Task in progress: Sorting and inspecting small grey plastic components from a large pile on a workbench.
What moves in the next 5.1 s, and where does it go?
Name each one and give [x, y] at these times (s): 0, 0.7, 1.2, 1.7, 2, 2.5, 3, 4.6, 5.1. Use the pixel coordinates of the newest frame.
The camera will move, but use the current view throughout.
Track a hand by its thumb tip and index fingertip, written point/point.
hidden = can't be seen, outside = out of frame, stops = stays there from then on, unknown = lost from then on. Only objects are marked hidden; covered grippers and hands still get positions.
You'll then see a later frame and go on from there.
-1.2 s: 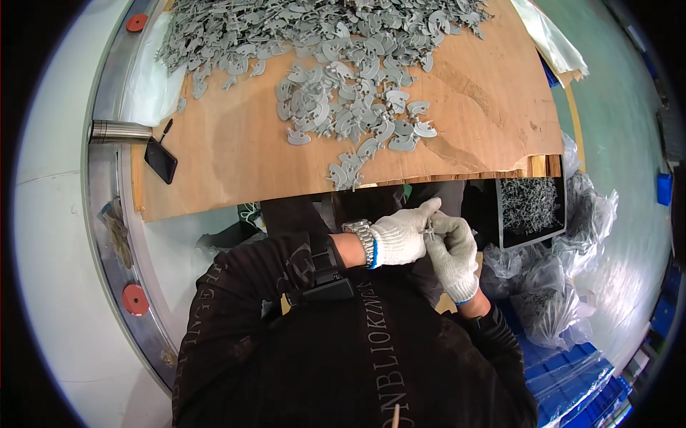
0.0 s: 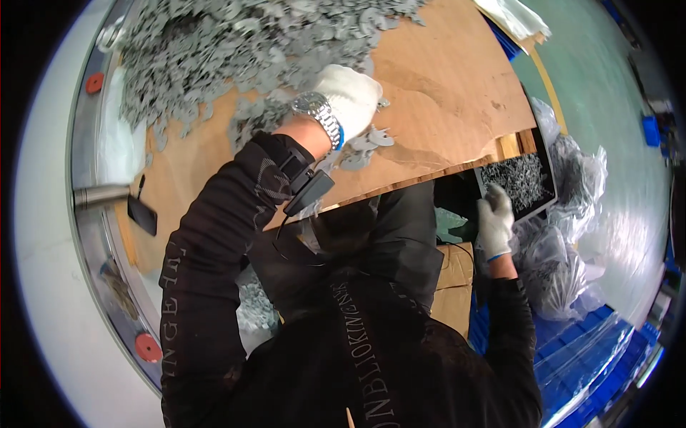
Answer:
grey curved plastic part: [383, 103] [401, 89] [414, 79] hidden hidden hidden hidden hidden hidden
bunch of grey plastic parts: [348, 152] [348, 152] [348, 152] [348, 152] [348, 152] [348, 152] [315, 145] [329, 175] [340, 207]
left hand: [369, 108]/[359, 99] [424, 84]/[429, 66] [265, 130]/[261, 109] [248, 143]/[239, 128] [258, 134]/[252, 118] [256, 134]/[247, 119] [256, 133]/[246, 120] [315, 185]/[303, 153] [319, 211]/[309, 182]
right hand: [483, 199]/[491, 183] [449, 244]/[453, 234] [470, 157]/[468, 142] [407, 96]/[402, 72] [393, 109]/[384, 83] [392, 112]/[393, 91] [351, 112]/[352, 88] [330, 194]/[321, 156] [350, 247]/[338, 225]

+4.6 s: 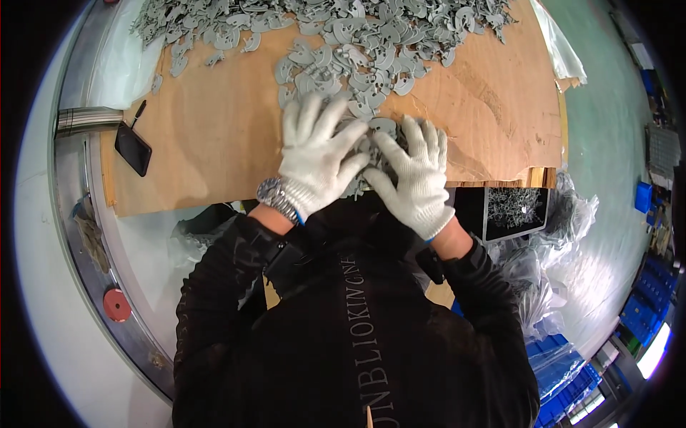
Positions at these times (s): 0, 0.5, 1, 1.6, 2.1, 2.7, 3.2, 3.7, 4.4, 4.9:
bunch of grey plastic parts: [374, 150] [373, 185] hidden hidden hidden hidden hidden hidden hidden hidden
bunch of grey plastic parts: [343, 73] [343, 73] [343, 73] [350, 102] [363, 119] [362, 169] [353, 172] stops
grey plastic part with sprue: hidden hidden hidden hidden hidden [346, 99] [346, 99] [341, 98] [357, 117] [376, 159]
left hand: [363, 158]/[361, 121] [359, 186]/[360, 154] [354, 176]/[358, 155] [323, 98]/[323, 72] [345, 109]/[346, 81] [357, 178]/[357, 134] [316, 172]/[323, 144] [332, 103]/[325, 82] [351, 124]/[359, 130] [370, 169]/[377, 178]
right hand: [375, 172]/[382, 130] [378, 230]/[376, 206] [405, 165]/[398, 149] [406, 94]/[402, 65] [383, 94]/[384, 62] [376, 180]/[374, 147] [395, 205]/[387, 191] [372, 98]/[362, 76] [363, 127]/[358, 116] [385, 158]/[382, 166]

